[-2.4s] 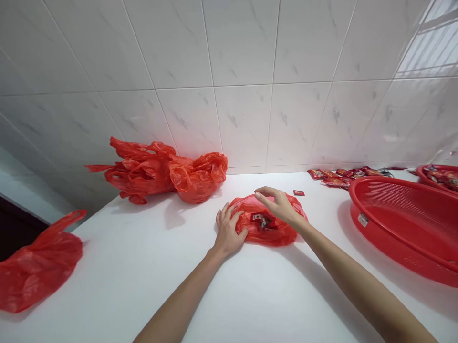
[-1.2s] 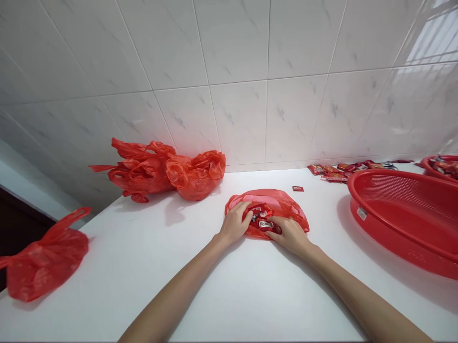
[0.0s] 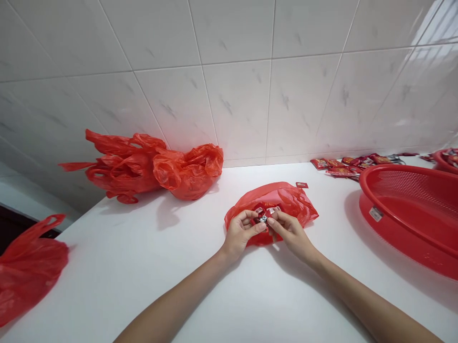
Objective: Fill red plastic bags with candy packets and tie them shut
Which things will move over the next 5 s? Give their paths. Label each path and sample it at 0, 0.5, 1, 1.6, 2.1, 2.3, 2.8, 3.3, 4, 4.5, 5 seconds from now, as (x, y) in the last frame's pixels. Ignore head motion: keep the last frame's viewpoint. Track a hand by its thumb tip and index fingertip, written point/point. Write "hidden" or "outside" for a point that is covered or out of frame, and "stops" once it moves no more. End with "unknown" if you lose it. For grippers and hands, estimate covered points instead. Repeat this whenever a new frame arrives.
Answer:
left hand: (267, 225)/(258, 219) (273, 237)/(269, 224) (274, 238)/(268, 223) (265, 227)/(266, 225) (253, 224)/(259, 215) (256, 231)/(262, 221) (257, 232)/(262, 225) (256, 232)/(262, 222) (231, 222)/(233, 209) (225, 181)/(224, 171) (248, 124)/(243, 107)
right hand: (267, 218)/(274, 230) (271, 220)/(279, 235) (272, 221)/(277, 235) (270, 228)/(271, 232) (277, 225)/(270, 213) (285, 219)/(278, 217) (270, 218)/(269, 211) (269, 217)/(269, 207) (305, 206)/(302, 187) (318, 163)/(315, 158) (315, 116)/(310, 110)

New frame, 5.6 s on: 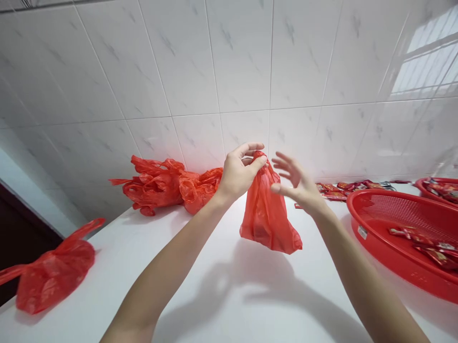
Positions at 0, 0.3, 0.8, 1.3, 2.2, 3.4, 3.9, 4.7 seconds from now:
red plastic bag: (268, 213) (260, 217) (273, 209) (268, 213) (256, 213) (250, 209) (249, 212) (254, 214)
left hand: (265, 158)/(266, 149) (258, 163)/(254, 153) (236, 190)/(223, 170) (249, 190)/(246, 188) (236, 181)/(229, 181) (225, 179)/(219, 175) (227, 181)/(227, 178) (222, 185)/(223, 189)
right hand: (266, 186)/(272, 153) (269, 191)/(265, 199) (282, 181)/(275, 185) (288, 180)/(277, 182) (282, 186)/(277, 185) (279, 185)/(280, 187) (277, 185)/(271, 190) (283, 184)/(278, 193)

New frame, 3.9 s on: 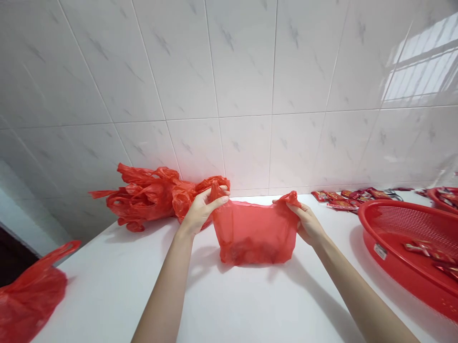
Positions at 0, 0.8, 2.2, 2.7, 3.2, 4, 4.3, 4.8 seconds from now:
red plastic bag: (255, 232) (263, 237) (267, 274) (266, 274) (268, 272) (266, 260) stops
left hand: (230, 196)/(228, 190) (225, 201)/(225, 205) (261, 234)/(256, 235) (264, 239)/(253, 246) (270, 224)/(262, 235) (262, 206)/(263, 217) (258, 214)/(257, 206) (245, 211)/(244, 200)
right hand: (287, 199)/(279, 204) (295, 199)/(288, 209) (273, 238)/(262, 238) (273, 236)/(263, 238) (272, 227)/(263, 221) (271, 219)/(268, 223) (273, 218)/(273, 222) (277, 231)/(279, 238)

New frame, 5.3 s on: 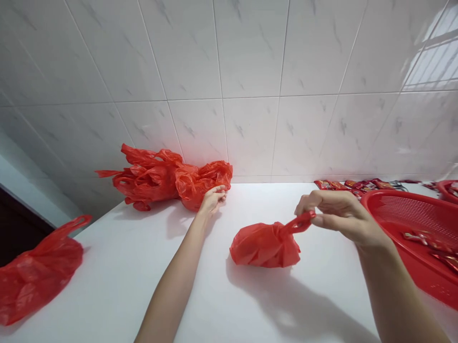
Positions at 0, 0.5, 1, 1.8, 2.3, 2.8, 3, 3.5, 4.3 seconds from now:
red plastic bag: (265, 245) (286, 272) (288, 281) (269, 244) (272, 243) (282, 245) (285, 246) (289, 251) (282, 261)
left hand: (231, 194)/(226, 188) (286, 245)/(295, 246) (285, 264)/(296, 260) (246, 215)/(250, 214) (241, 211)/(246, 211) (265, 188)/(260, 185) (291, 199)/(284, 192) (304, 209)/(300, 193) (283, 194)/(282, 183)
right hand: (305, 216)/(309, 224) (301, 225)/(302, 230) (328, 239)/(331, 242) (311, 229)/(311, 230) (322, 246)/(325, 249) (328, 232)/(331, 226) (321, 217)/(324, 215) (299, 207)/(285, 195) (270, 244)/(269, 238)

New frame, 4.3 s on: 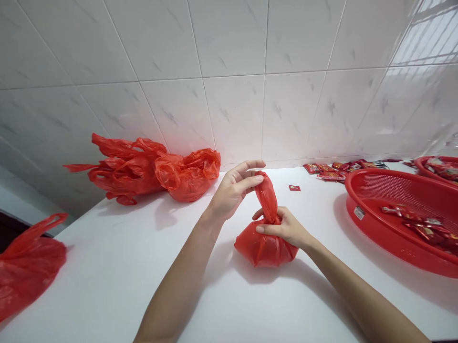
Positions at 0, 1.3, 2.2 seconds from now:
red plastic bag: (266, 242) (267, 242) (259, 235)
left hand: (265, 178)/(265, 167) (257, 176)/(258, 166) (243, 172)/(245, 161)
right hand: (255, 227)/(256, 222) (258, 221)/(266, 229) (257, 228)/(251, 212)

